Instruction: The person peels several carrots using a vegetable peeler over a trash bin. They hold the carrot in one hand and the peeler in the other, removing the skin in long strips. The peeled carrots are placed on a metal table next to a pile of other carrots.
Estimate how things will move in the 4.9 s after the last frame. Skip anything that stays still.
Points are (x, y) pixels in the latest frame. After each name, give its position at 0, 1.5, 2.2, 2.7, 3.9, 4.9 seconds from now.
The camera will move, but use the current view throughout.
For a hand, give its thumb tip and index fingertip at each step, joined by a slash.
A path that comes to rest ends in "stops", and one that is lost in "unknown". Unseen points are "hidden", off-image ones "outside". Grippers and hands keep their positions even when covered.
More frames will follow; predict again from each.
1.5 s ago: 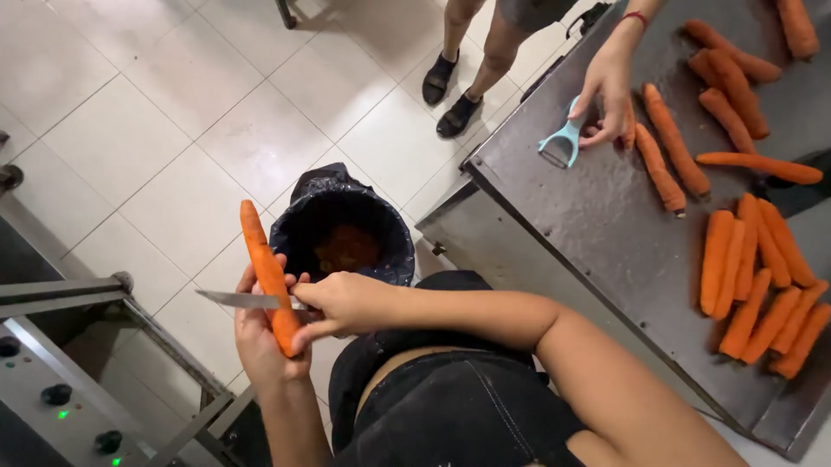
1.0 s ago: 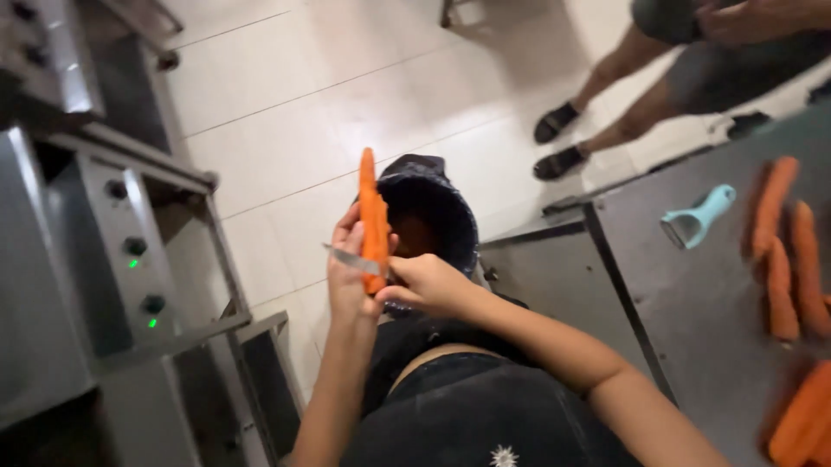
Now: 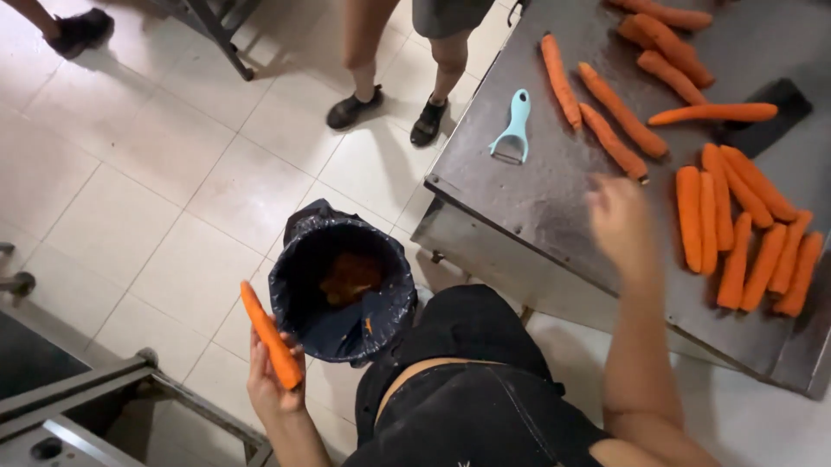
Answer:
carrot: (271, 337) (237, 347) (220, 353) (161, 387) (247, 371) (218, 365)
light blue vegetable peeler: (513, 130) (254, 331) (268, 334) (310, 358) (259, 350) (259, 340)
left hand: (261, 341)/(256, 315) (230, 360)/(215, 327) (214, 366)/(194, 340) (150, 399)/(133, 373) (234, 381)/(214, 350) (198, 381)/(181, 348)
right hand: (592, 197)/(592, 177) (271, 328)/(258, 308) (289, 326)/(280, 308) (320, 360)/(324, 338) (273, 358)/(276, 332) (271, 346)/(274, 311)

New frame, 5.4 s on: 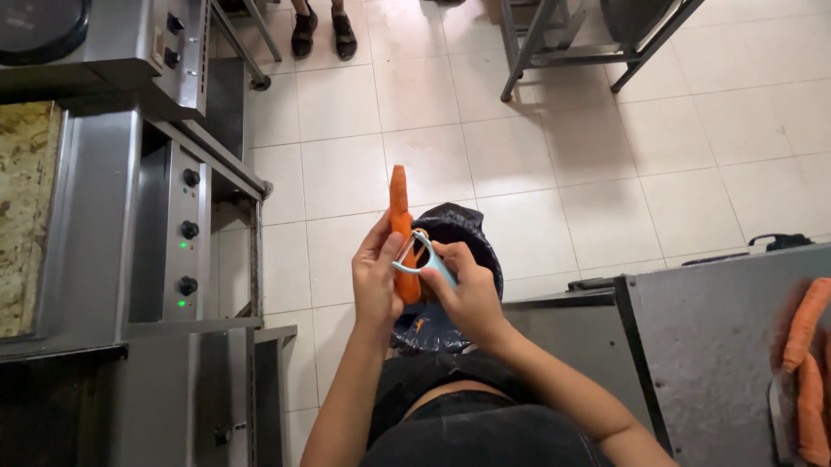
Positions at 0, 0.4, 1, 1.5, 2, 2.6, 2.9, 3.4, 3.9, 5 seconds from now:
carrot: (403, 233) (390, 225) (405, 243) (399, 241) (381, 229) (384, 232) (403, 243) (405, 243) (386, 230) (392, 244)
light blue vegetable peeler: (426, 259) (431, 286) (432, 233) (429, 254) (430, 290) (448, 268) (439, 250) (434, 257) (444, 276) (463, 250)
left hand: (397, 232)/(390, 209) (381, 220)/(381, 200) (391, 227)/(413, 214) (389, 228)/(394, 212) (365, 212)/(370, 201) (371, 219)/(369, 201) (401, 239)/(400, 212) (395, 232)/(417, 231) (372, 214)/(388, 212) (379, 228)/(385, 216)
right hand: (419, 270)/(434, 252) (427, 299)/(437, 275) (431, 242)/(443, 223) (424, 266)/(438, 245) (425, 304)/(441, 282) (445, 280)/(452, 256) (438, 266)/(447, 237) (426, 273)/(439, 245) (439, 291)/(448, 263) (453, 265)/(459, 244)

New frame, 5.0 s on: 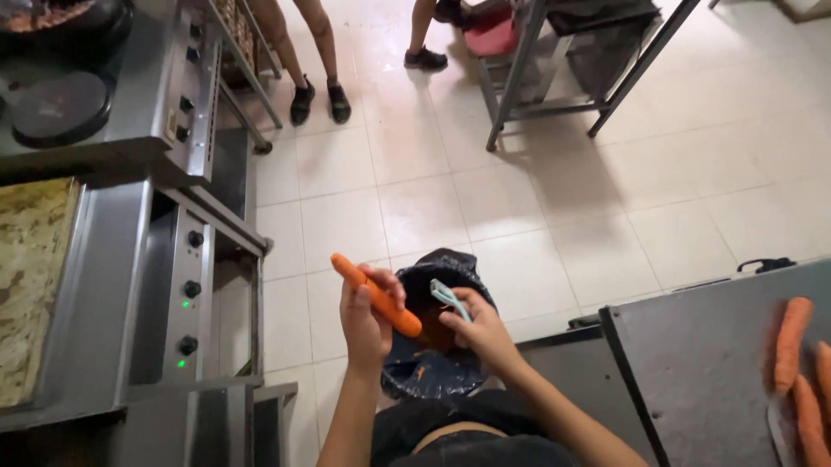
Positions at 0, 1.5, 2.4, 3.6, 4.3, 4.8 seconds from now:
carrot: (378, 297) (334, 300) (384, 269) (396, 289) (364, 287) (375, 294)
light blue vegetable peeler: (449, 298) (416, 314) (420, 289) (440, 293) (439, 322) (420, 311)
left hand: (364, 283)/(370, 271) (310, 277)/(342, 273) (375, 253)/(406, 243) (387, 271)/(401, 264) (334, 266)/(353, 257) (348, 270)/(373, 268)
right hand: (440, 314)/(445, 293) (407, 336)/(411, 299) (413, 300)/(424, 275) (432, 310)/(440, 277) (434, 336)/(439, 309) (410, 332)/(416, 297)

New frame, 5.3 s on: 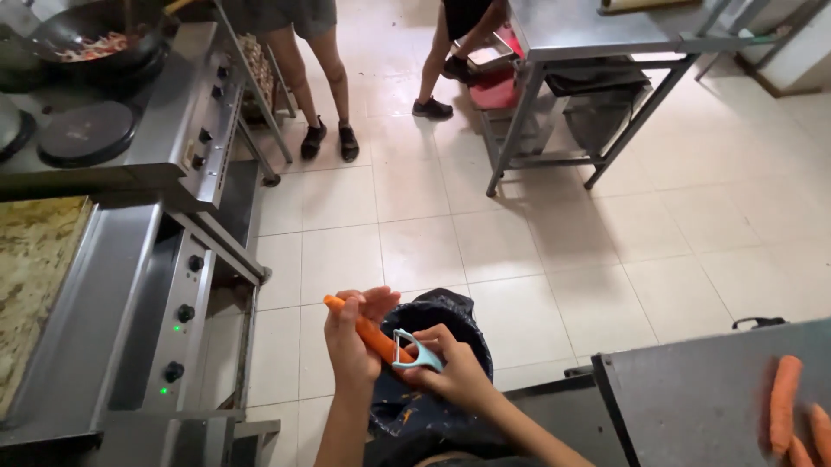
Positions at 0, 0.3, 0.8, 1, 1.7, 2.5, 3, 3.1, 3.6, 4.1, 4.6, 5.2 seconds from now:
carrot: (373, 336) (395, 353) (368, 334) (368, 338) (376, 332) (383, 334) (369, 328) (364, 327) (383, 339) (374, 340) (373, 345) (395, 334)
light blue vegetable peeler: (418, 354) (415, 337) (438, 369) (450, 358) (420, 353) (411, 334) (433, 373) (443, 366) (425, 342) (450, 373) (427, 355) (430, 354)
left hand: (354, 297)/(364, 303) (390, 309)/(408, 298) (340, 284)/(369, 290) (339, 297)/(357, 301) (360, 292)/(362, 314) (384, 294)/(378, 318) (334, 287)/(336, 316) (338, 286)/(338, 316) (388, 310)/(387, 331) (337, 298)/(340, 328) (332, 310)/(353, 311) (403, 332)/(421, 330)
right hand: (407, 374)/(416, 341) (414, 349)/(420, 323) (435, 382)/(443, 357) (446, 372)/(457, 346) (410, 370)/(422, 337) (404, 349)/(415, 316) (427, 383)/(443, 363) (437, 381)/(444, 356) (421, 355)/(424, 323) (445, 391)/(450, 364) (430, 368)/(423, 338) (420, 374)/(426, 338)

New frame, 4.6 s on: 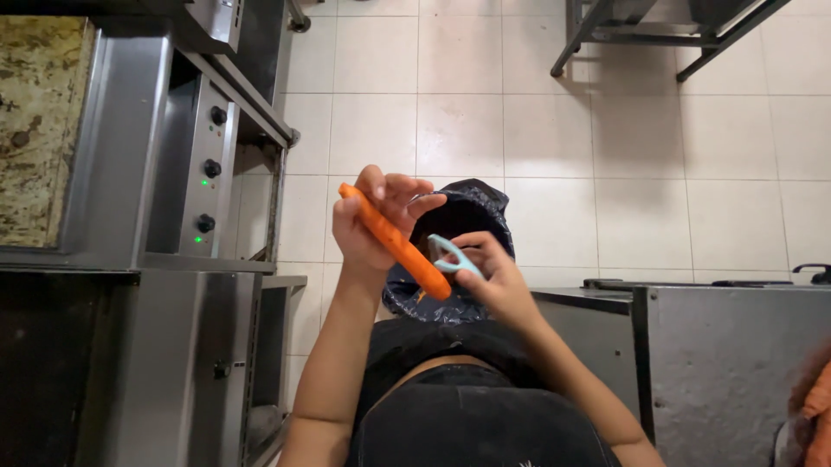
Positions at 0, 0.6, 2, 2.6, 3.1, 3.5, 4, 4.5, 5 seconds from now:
carrot: (396, 243) (423, 229) (396, 204) (367, 197) (372, 222) (384, 231) (359, 227) (366, 211) (404, 202)
light blue vegetable peeler: (454, 258) (458, 257) (477, 241) (464, 261) (454, 271) (439, 269) (453, 277) (443, 279) (441, 235)
left hand: (353, 197)/(377, 200) (431, 228)/(451, 228) (406, 188)/(403, 197) (367, 175)/(365, 185) (364, 226)/(359, 230) (370, 238)/(381, 247) (341, 234)/(352, 242) (368, 198)/(366, 225) (427, 184)/(418, 192)
right hand: (456, 273)/(453, 238) (444, 276)/(456, 239) (461, 263)/(480, 215) (453, 275)/(467, 243) (446, 287)/(459, 254) (424, 282)/(436, 243) (444, 292)/(457, 261) (434, 294)/(446, 266) (429, 251)/(451, 221)

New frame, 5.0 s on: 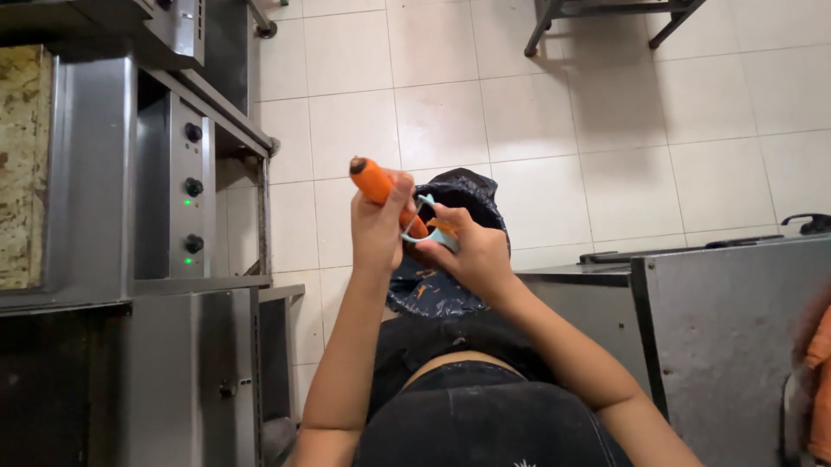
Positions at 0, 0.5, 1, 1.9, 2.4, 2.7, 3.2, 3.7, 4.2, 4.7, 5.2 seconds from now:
carrot: (388, 197) (380, 190) (364, 200) (408, 200) (437, 223) (406, 213) (458, 228) (481, 195) (492, 215) (417, 182) (385, 178)
light blue vegetable peeler: (430, 226) (447, 223) (434, 257) (454, 241) (470, 228) (479, 220) (466, 210) (555, 124) (545, 120) (470, 210) (442, 236)
left hand: (409, 177)/(401, 185) (380, 174)/(379, 162) (352, 162)/(353, 166) (423, 217)/(422, 191) (464, 248)/(454, 225) (431, 226)/(426, 213) (457, 254)/(476, 217) (426, 215)/(428, 184) (452, 197)/(481, 197) (415, 168)/(434, 167) (376, 166)/(397, 173)
right hand: (419, 243)/(437, 211) (438, 235)/(454, 211) (428, 273)/(441, 248) (462, 265)/(453, 199) (458, 267)/(452, 210) (482, 234)/(483, 204) (444, 235)/(454, 198) (526, 152)/(552, 107) (522, 157)/(529, 117) (459, 227)/(475, 192) (433, 248)/(448, 232)

